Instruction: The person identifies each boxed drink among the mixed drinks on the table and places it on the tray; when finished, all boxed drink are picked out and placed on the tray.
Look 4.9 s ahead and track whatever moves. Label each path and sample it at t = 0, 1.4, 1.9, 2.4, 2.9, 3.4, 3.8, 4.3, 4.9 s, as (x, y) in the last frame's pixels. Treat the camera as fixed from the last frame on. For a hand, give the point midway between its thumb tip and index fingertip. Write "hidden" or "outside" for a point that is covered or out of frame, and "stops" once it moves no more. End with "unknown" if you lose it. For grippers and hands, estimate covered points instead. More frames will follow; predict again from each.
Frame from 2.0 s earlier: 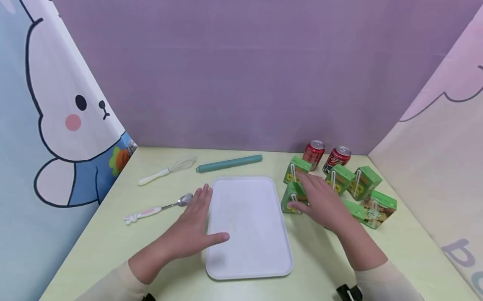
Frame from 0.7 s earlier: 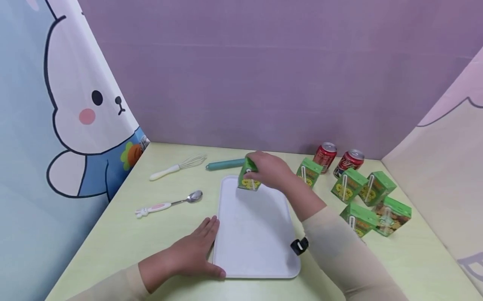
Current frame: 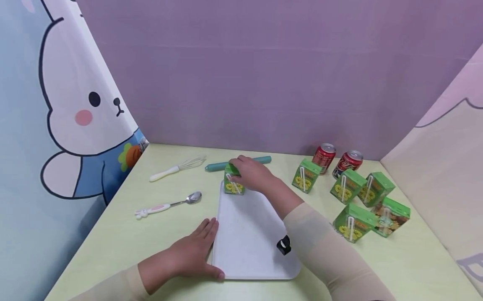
green juice box: (306, 176) (297, 174) (277, 180) (273, 184) stops
green juice box: (355, 223) (355, 223) (355, 223) (355, 223) (355, 223) (355, 223) (352, 231) (325, 222) (277, 207)
right hand: (229, 171) (292, 165) (272, 172) (265, 176) (289, 169) (332, 201) (339, 214) (322, 211) (275, 198)

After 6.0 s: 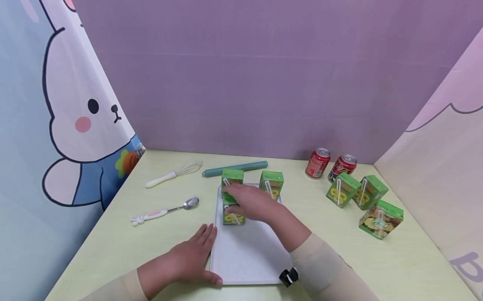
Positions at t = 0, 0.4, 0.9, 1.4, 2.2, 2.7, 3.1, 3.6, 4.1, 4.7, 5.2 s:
green juice box: (343, 190) (343, 190) (343, 190) (343, 190) (341, 193) (337, 191) (326, 185) (299, 192) (271, 208) stops
right hand: (222, 203) (219, 202) (241, 188) (316, 165) (336, 178) (334, 177) (322, 175) (292, 184) (265, 202) (269, 201) (321, 187)

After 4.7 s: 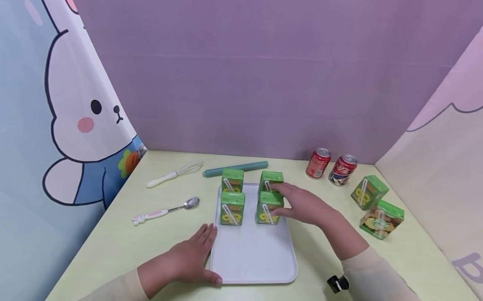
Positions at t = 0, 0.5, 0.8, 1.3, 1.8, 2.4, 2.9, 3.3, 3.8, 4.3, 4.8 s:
larger green drink carton: (382, 220) (382, 220) (382, 220) (382, 220) (387, 222) (374, 218) (349, 221) (327, 229) (298, 238) (267, 243) (242, 243)
right hand: (269, 201) (321, 186) (365, 184) (393, 203) (386, 213) (374, 209) (347, 213) (324, 222) (296, 232) (264, 238) (238, 240)

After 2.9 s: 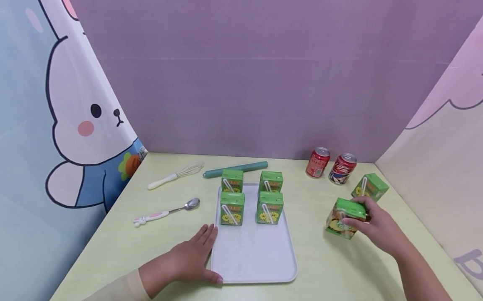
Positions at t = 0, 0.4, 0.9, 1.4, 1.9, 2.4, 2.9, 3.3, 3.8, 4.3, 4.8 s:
larger green drink carton: (346, 218) (324, 227) (296, 236) (267, 242) (242, 242) (235, 243) stops
right hand: (346, 211) (324, 221) (295, 231) (263, 237) (238, 239) (230, 237) (233, 234) (280, 189) (345, 161) (374, 170) (374, 179)

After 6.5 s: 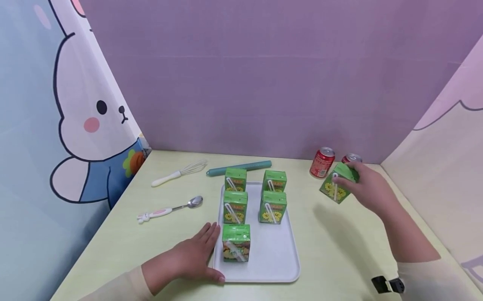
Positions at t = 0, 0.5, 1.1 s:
green juice box: (338, 183) (313, 199) (287, 221)
right hand: (337, 173) (309, 193) (281, 218)

